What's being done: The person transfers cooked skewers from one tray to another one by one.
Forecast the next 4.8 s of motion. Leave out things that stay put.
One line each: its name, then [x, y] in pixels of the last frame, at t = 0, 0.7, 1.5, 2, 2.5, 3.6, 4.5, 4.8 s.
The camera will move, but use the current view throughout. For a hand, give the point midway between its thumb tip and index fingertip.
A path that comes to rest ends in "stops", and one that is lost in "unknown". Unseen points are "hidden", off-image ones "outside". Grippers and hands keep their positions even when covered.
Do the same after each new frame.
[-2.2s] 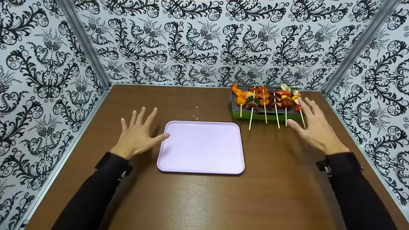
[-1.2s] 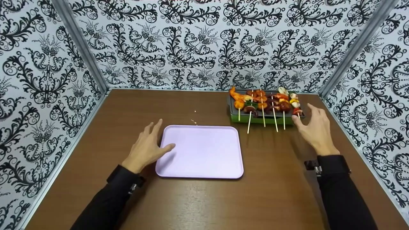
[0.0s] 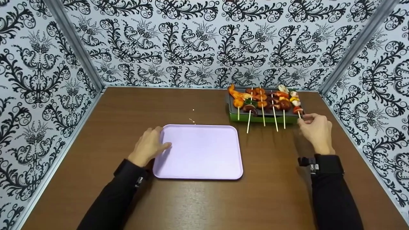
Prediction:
colorful mixed vegetable skewer: [297, 106] [297, 106] [296, 106] [298, 104] [295, 100] [259, 104] [224, 113] [213, 119]
right hand: [303, 119] [301, 122] [300, 123] [301, 120] [297, 117] [263, 124] [229, 135] [218, 141]

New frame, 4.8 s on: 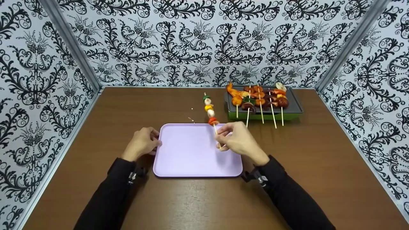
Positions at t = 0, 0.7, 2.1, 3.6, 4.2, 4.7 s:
colorful mixed vegetable skewer: [212, 118] [190, 132] [173, 150] [169, 152] stops
right hand: [218, 139] [197, 152] [178, 173] [170, 174] [170, 178] [167, 176]

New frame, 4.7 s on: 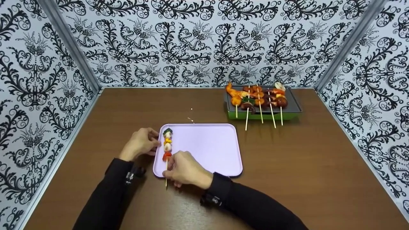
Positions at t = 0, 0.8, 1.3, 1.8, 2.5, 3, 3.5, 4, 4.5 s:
right hand: [168, 176] [172, 169] [185, 151] [199, 136] [231, 120] [261, 110] [284, 105] [285, 109] [284, 114]

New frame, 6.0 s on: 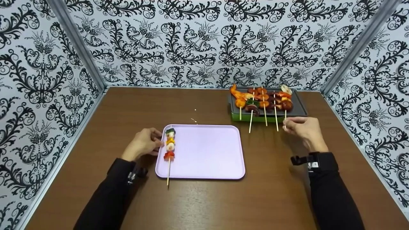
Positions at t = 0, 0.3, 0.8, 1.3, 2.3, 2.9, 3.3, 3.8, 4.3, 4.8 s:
skewer with brown mushroom, peppers and white slice: [286, 102] [287, 102] [288, 100] [286, 94] [261, 93] [238, 103] [223, 113] [204, 127] [191, 140] [183, 148]
right hand: [287, 122] [287, 122] [288, 120] [285, 117] [263, 122] [241, 135] [228, 144] [211, 158] [198, 171] [190, 179]

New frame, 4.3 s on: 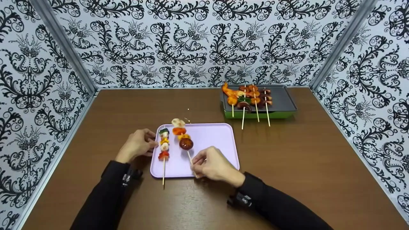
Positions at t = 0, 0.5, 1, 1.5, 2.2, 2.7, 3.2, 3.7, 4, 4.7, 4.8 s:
skewer with brown mushroom, peppers and white slice: [185, 139] [178, 147] [173, 148] stops
right hand: [193, 169] [186, 177] [175, 180] [171, 181] [174, 176] [182, 165] [189, 150] [202, 138] [214, 132] [245, 116] [248, 115]

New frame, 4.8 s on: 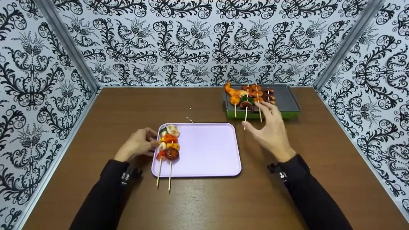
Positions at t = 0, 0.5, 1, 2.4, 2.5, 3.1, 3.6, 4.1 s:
right hand: [251, 115] [263, 110] [271, 111] [270, 118] stops

